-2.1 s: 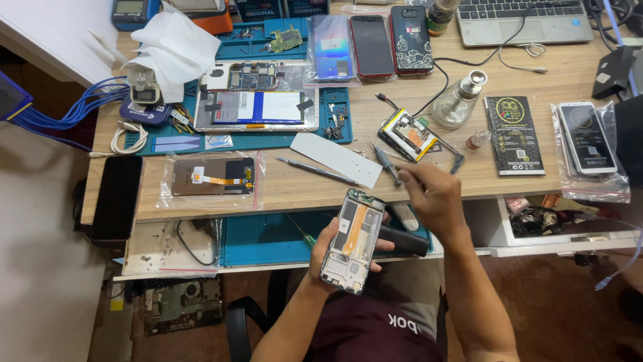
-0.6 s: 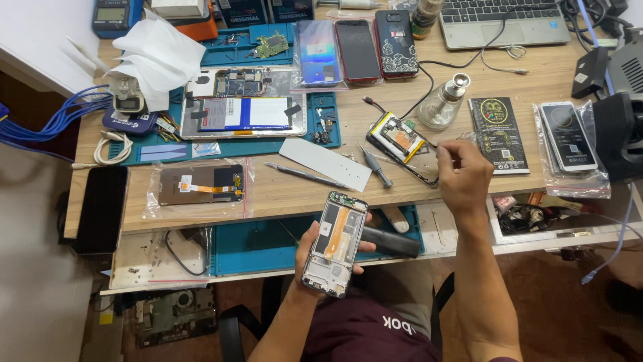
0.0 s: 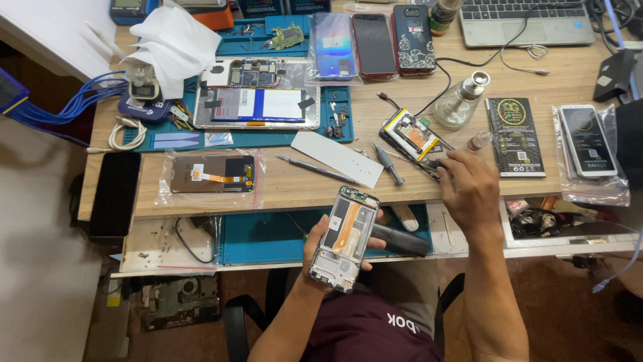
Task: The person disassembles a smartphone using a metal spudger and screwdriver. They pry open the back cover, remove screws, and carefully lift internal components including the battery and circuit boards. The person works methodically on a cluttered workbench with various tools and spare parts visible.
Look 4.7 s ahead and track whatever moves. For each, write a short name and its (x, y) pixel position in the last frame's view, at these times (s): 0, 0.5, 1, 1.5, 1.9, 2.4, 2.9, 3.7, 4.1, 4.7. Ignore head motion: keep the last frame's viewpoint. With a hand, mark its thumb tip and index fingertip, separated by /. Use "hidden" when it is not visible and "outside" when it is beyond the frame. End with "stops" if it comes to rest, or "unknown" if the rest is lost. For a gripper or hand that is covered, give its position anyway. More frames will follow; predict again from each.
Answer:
opened smartphone frame with orange flex cable: (345, 239) (347, 246) (356, 260) (331, 254) (313, 252) (330, 254) (368, 257) (392, 241) (402, 240) (393, 213)
metal spudger: (318, 171) (318, 171) (318, 171) (318, 171) (312, 169) (403, 185) (424, 257) (456, 243) (467, 240) (441, 251)
left hand: (328, 218)/(372, 213) (334, 222)/(378, 226) (342, 246)/(360, 218) (308, 231)/(326, 204) (285, 232)/(302, 203) (304, 228)/(328, 200) (346, 233)/(360, 211) (315, 205)/(367, 199) (370, 222)/(405, 232) (364, 213)/(395, 211)
right hand: (441, 171)/(443, 167) (384, 212)/(379, 212) (385, 221)/(377, 220) (400, 197)/(398, 195) (327, 180)/(322, 176) (378, 185)/(389, 184) (402, 249)/(399, 236) (419, 283)/(432, 237) (433, 282)/(434, 220) (425, 259)/(416, 252)

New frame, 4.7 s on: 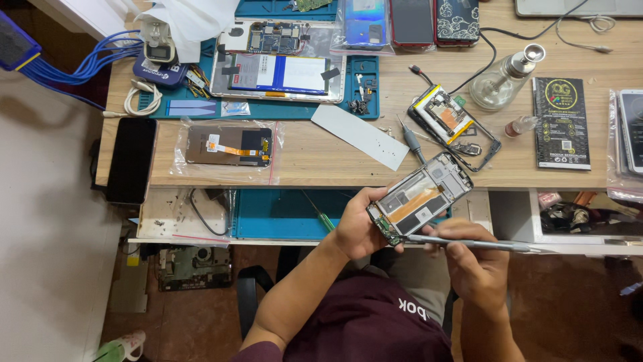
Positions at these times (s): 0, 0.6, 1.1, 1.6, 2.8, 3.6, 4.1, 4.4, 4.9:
opened smartphone frame with orange flex cable: (420, 198) (419, 197) (419, 197) (417, 196) (390, 176) (379, 171) (361, 173) stops
metal spudger: (470, 243) (456, 223) (453, 224) (450, 227) (469, 234) (472, 241) (451, 259) (444, 268) (434, 269)
left hand: (388, 196)/(422, 197) (390, 193)/(413, 179) (392, 194)/(415, 179) (390, 194)/(413, 181) (365, 190)/(404, 169) (360, 196)/(391, 167) (337, 183)/(373, 162) stops
right hand: (454, 251)/(444, 243) (442, 229)/(445, 221) (440, 228)/(441, 224) (438, 233)/(440, 226) (463, 241)/(463, 235) (464, 247)/(463, 241) (434, 259)/(432, 250) (424, 267)/(425, 256) (415, 268)/(418, 260)

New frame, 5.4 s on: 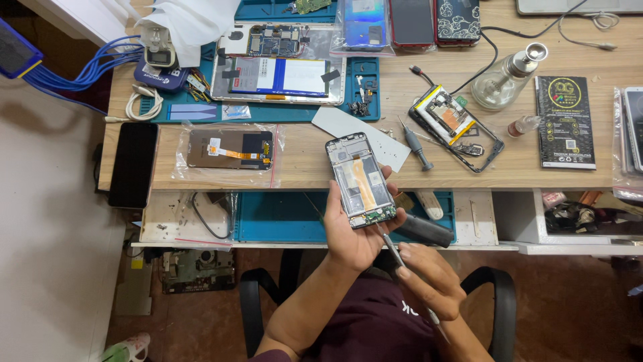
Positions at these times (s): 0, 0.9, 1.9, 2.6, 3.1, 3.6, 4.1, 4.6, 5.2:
metal spudger: (410, 279) (456, 287) (457, 260) (468, 262) (460, 274) (448, 275) (440, 276) (420, 289) (426, 286)
left hand: (335, 185)/(377, 171) (328, 191)/(369, 166) (327, 194)/(356, 167) (333, 192)/(368, 169) (336, 192)/(377, 173) stops
right hand: (398, 283)/(402, 275) (443, 287)/(446, 274) (442, 259)/(446, 245) (447, 255)/(452, 248) (429, 265)/(436, 259) (421, 269)/(426, 261) (415, 269)/(419, 263) (403, 279)/(405, 271) (408, 278)/(413, 273)

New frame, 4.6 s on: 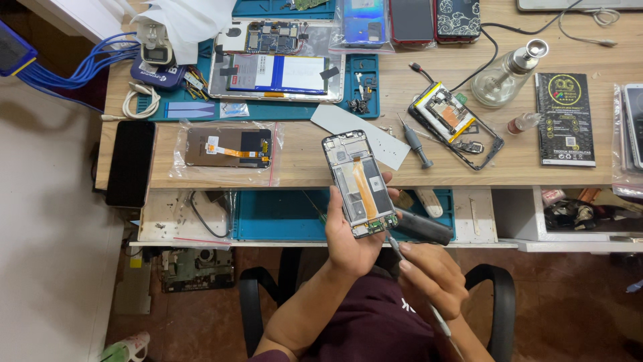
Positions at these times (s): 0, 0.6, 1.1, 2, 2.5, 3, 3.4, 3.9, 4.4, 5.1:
opened smartphone frame with orange flex cable: (360, 183) (360, 183) (363, 186) (366, 186) (368, 187) (367, 188) (369, 189) (375, 190) (377, 190) (383, 193)
metal spudger: (420, 288) (426, 285) (435, 281) (436, 278) (435, 280) (434, 283) (446, 272) (424, 260) (423, 258) (437, 245)
left hand: (335, 193)/(370, 169) (335, 192)/(374, 171) (336, 192)/(377, 173) (339, 192)/(383, 177) (341, 194)/(384, 179) (340, 196)/(385, 178) (343, 203)/(385, 180) (352, 206)/(394, 188) (353, 206)/(393, 187) (358, 203)/(399, 190)
right hand: (403, 278)/(404, 270) (408, 277)/(413, 272) (413, 273)/(418, 266) (413, 265)/(418, 262) (410, 267)/(416, 263) (413, 275)/(417, 268) (421, 261)/(425, 258) (405, 255)/(399, 246) (404, 256)/(399, 248) (410, 235)/(407, 236)

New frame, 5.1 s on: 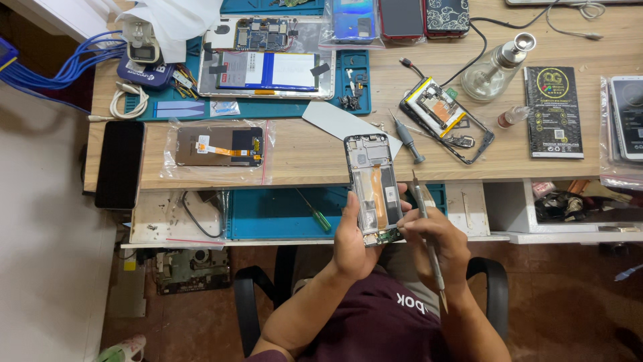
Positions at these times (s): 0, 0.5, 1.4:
opened smartphone frame with orange flex cable: (375, 189) (367, 188) (378, 236)
metal spudger: (429, 239) (459, 232) (474, 219)
left hand: (350, 199)/(391, 185) (343, 194)/(376, 174) (325, 202)/(363, 176)
right hand: (402, 230)/(399, 230) (448, 229)/(440, 216) (440, 234)/(452, 223)

